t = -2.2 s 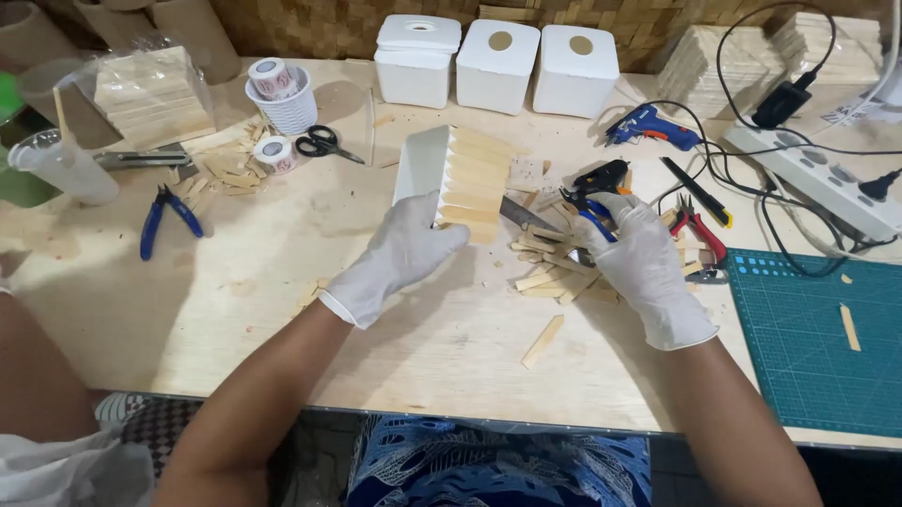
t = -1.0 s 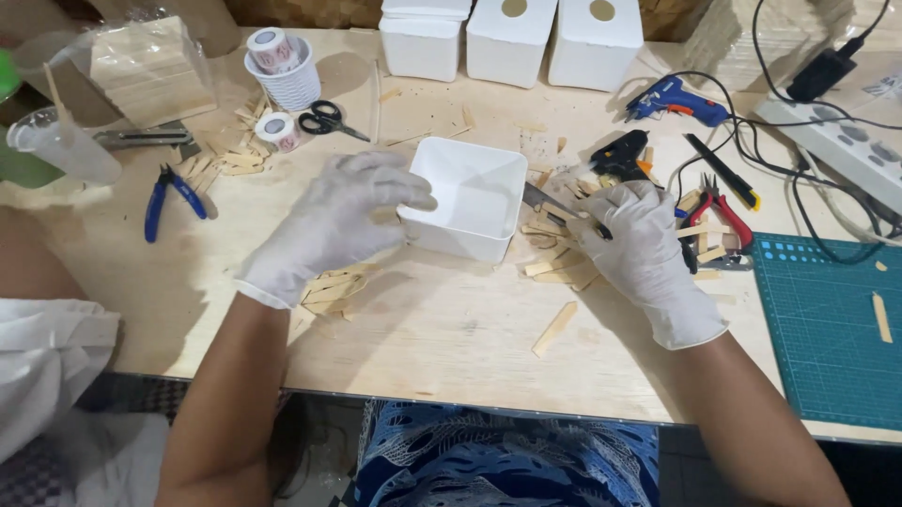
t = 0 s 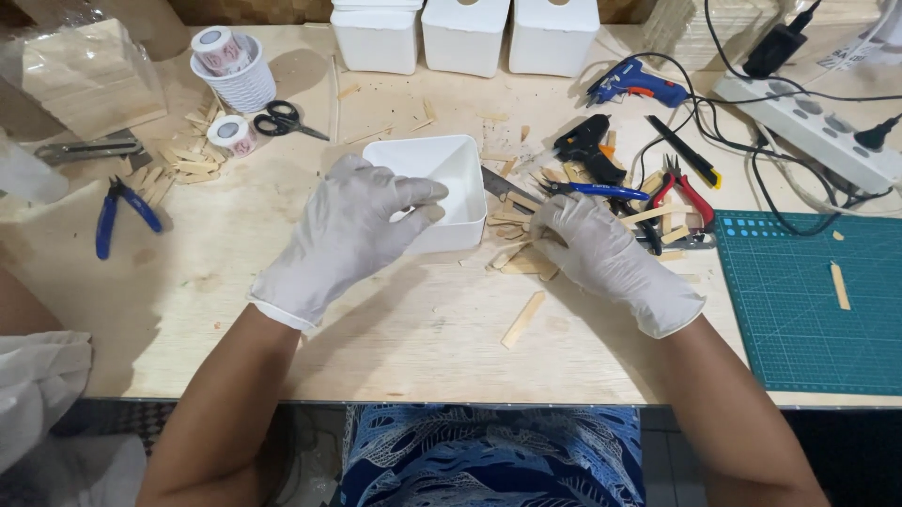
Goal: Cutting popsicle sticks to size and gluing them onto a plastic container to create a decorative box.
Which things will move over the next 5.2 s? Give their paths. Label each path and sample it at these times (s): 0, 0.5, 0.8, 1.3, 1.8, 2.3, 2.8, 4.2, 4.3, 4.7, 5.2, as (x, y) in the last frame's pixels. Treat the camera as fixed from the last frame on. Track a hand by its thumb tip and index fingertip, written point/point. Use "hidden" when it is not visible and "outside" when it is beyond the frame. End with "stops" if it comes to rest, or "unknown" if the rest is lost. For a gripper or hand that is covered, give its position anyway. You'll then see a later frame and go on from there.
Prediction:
white plastic container clad with popsicle sticks: (427, 192) (415, 179) (392, 169) (397, 174) stops
wooden popsicle stick: hidden (577, 170) (571, 179) (519, 220) (495, 194) (488, 197) (486, 185) (495, 194) stops
black hot glue gun: (588, 146) (588, 146) (588, 146) (588, 146) (577, 138) (593, 122) (597, 172) (560, 202) stops
left hand: (424, 217)/(429, 202) (448, 224)/(446, 222) (479, 201)/(476, 172) (503, 248)/(510, 252) (493, 224)/(498, 243) (490, 219)/(495, 217) (490, 215)/(491, 228) (498, 223)/(501, 227) (496, 224)/(499, 227) stops
right hand: (536, 249)/(537, 234) (603, 170)/(603, 154) (587, 180)/(587, 161) (536, 200)/(541, 185) (580, 163)/(601, 143) (598, 148)/(613, 136) (586, 193)/(589, 192) (551, 215)/(554, 227) (550, 212)/(556, 224) (546, 221)/(556, 235) (541, 212)/(550, 226)

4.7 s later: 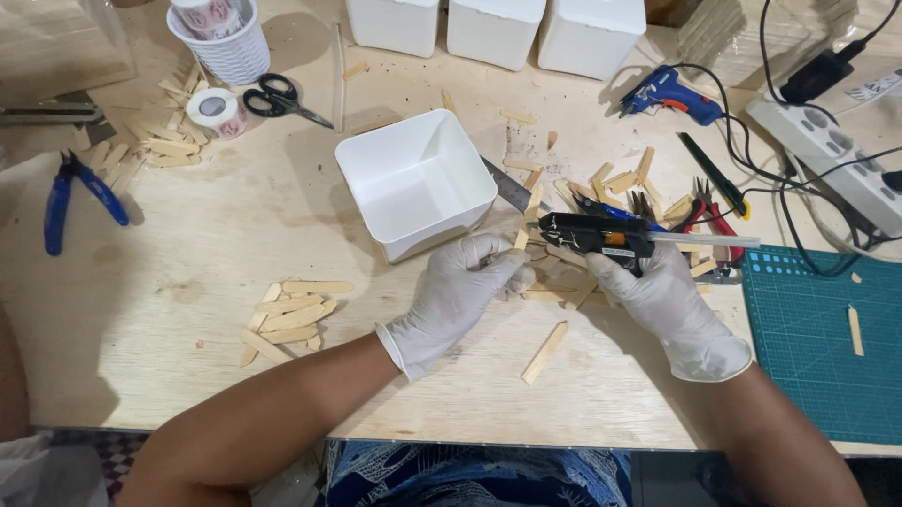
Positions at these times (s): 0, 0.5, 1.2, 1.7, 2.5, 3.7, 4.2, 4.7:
white plastic container clad with popsicle sticks: (416, 183) (416, 183) (416, 183) (416, 183) (416, 183) (416, 183) (412, 180) (414, 161)
wooden popsicle stick: (527, 221) (529, 221) (527, 220) (529, 223) (527, 226) (548, 223) (618, 203) (602, 196)
black hot glue gun: (598, 235) (599, 237) (596, 237) (592, 240) (588, 250) (601, 163) stops
left hand: (530, 257)/(533, 263) (526, 257)/(529, 266) (531, 262)/(534, 266) (533, 269)/(538, 272) (528, 275)/(531, 273) (539, 260)/(549, 265) (496, 220)/(482, 188) (483, 192)/(474, 167)
right hand: (580, 253)/(589, 270) (580, 246)/(587, 263) (578, 252)/(584, 243) (571, 253)/(574, 230) (566, 260)/(575, 234) (539, 271)/(532, 248) (595, 223)/(581, 225) (598, 223)/(596, 208)

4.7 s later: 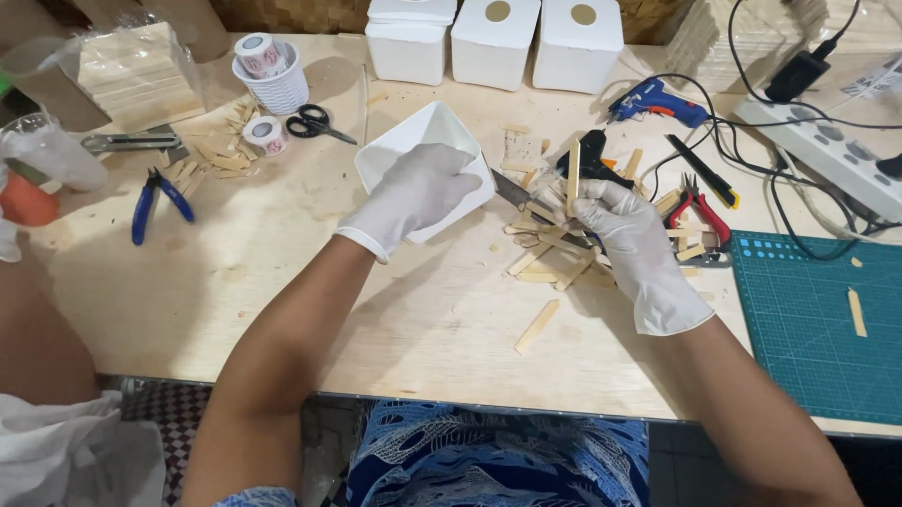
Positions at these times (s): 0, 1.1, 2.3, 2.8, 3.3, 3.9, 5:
white plastic container clad with popsicle sticks: (423, 166) (476, 186) (479, 188) (478, 188) (481, 191) (479, 197) (480, 199)
wooden popsicle stick: (574, 177) (483, 220) (482, 214) (482, 215) (481, 223) (481, 227) (484, 235)
left hand: (473, 180)/(467, 162) (478, 213)/(494, 178) (478, 225)/(494, 183) (477, 211)/(489, 182) (482, 212)/(492, 195) (481, 225)/(482, 201) (473, 224)/(483, 207)
right hand: (571, 200)/(570, 189) (517, 222)/(516, 208) (509, 262)/(501, 216) (513, 242)/(499, 216) (506, 252)/(508, 226) (505, 240)/(512, 210) (509, 242)/(525, 217)

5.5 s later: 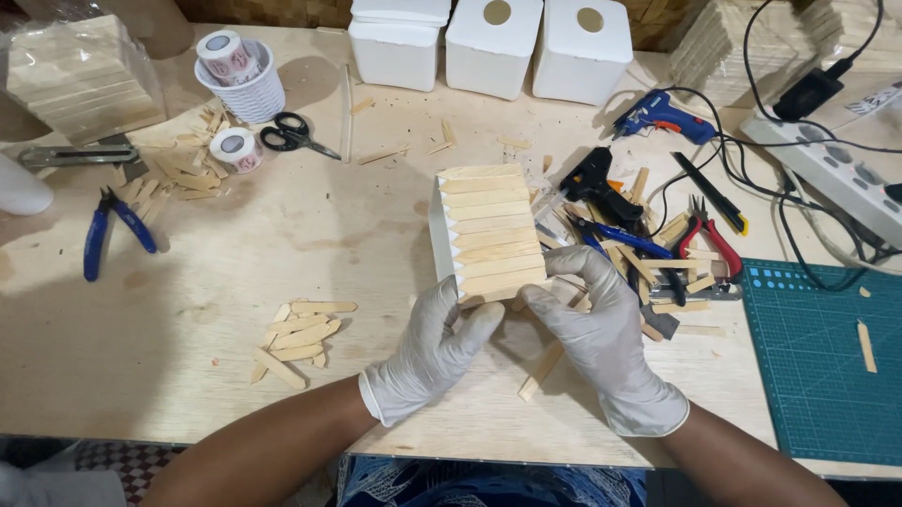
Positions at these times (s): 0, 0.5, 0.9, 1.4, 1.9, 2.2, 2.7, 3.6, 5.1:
white plastic container clad with popsicle sticks: (488, 235) (489, 240) (489, 242) (473, 244) (481, 238) (472, 235) (439, 194) (441, 204) (434, 216)
blue-handled cutters: (606, 238) (606, 238) (606, 238) (606, 238) (606, 238) (606, 238) (606, 238) (606, 238) (529, 287)
wooden popsicle stick: (505, 293) (507, 299) (505, 302) (499, 298) (489, 280) (474, 285) (448, 247) (461, 264) (455, 271)
left hand: (509, 300)/(516, 264) (506, 300)/(510, 268) (507, 303)/(512, 270) (512, 288)/(514, 259) (489, 270)/(508, 233) (516, 294)/(485, 224) (501, 269)/(442, 187) (486, 279)/(476, 234) (494, 277)/(455, 224)
right hand: (521, 292)/(541, 267) (514, 298)/(546, 277) (513, 299)/(547, 283) (503, 309)/(538, 269) (521, 282)/(528, 240) (505, 295)/(514, 251) (631, 223)/(635, 215) (605, 275)/(648, 233) (509, 308)/(516, 252)

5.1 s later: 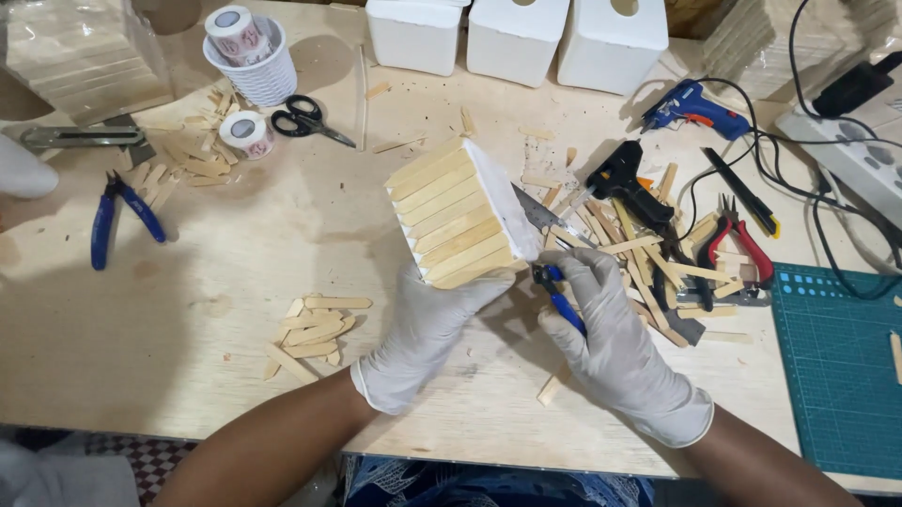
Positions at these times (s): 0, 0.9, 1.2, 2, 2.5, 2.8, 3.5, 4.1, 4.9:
white plastic container clad with popsicle sticks: (461, 214) (465, 220) (464, 224) (463, 225) (468, 232) (471, 235) (473, 235) (460, 224) (466, 229)
blue-handled cutters: (558, 292) (563, 298) (564, 301) (562, 303) (564, 308) (566, 310) (567, 304) stops
wooden popsicle stick: (482, 273) (483, 283) (483, 289) (483, 291) (485, 299) (490, 302) (491, 301) (479, 284) (484, 292)
left hand: (525, 282)/(482, 222) (529, 302)/(488, 228) (528, 303)/(485, 228) (529, 306)/(487, 233) (532, 312)/(491, 243) (527, 312)/(509, 262) (531, 312)/(512, 262) (524, 296)/(476, 229) (530, 305)/(484, 234)
right hand: (538, 315)/(545, 254) (542, 311)/(548, 261) (546, 310)/(550, 267) (541, 313)/(544, 265) (546, 316)/(555, 281) (553, 318)/(555, 288) (553, 304)/(566, 286) (546, 302)/(539, 264) (556, 309)/(553, 277)

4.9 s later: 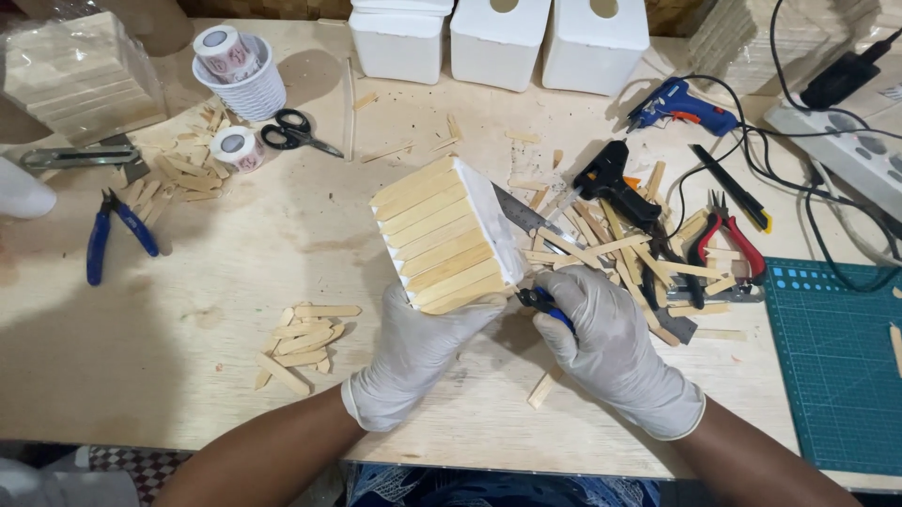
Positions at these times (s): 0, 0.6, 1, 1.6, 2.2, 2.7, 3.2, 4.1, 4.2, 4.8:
blue-handled cutters: (547, 306) (546, 305) (546, 307) (550, 314) (564, 301) (552, 307) (552, 309) (542, 301) (538, 303) (554, 310)
left hand: (512, 309)/(466, 240) (517, 309)/(472, 243) (514, 316)/(471, 248) (514, 317)/(467, 247) (507, 309)/(459, 239) (514, 311)/(474, 251) (511, 315)/(473, 254) (493, 298)/(463, 236) (493, 298)/(468, 241) (499, 304)/(480, 256)
right hand: (538, 312)/(537, 281) (530, 316)/(535, 278) (535, 319)/(540, 285) (532, 318)/(551, 306) (556, 313)/(559, 288) (540, 321)/(544, 281) (541, 321)/(547, 283) (543, 309)/(522, 307) (539, 311)/(521, 321) (538, 325)/(538, 284)

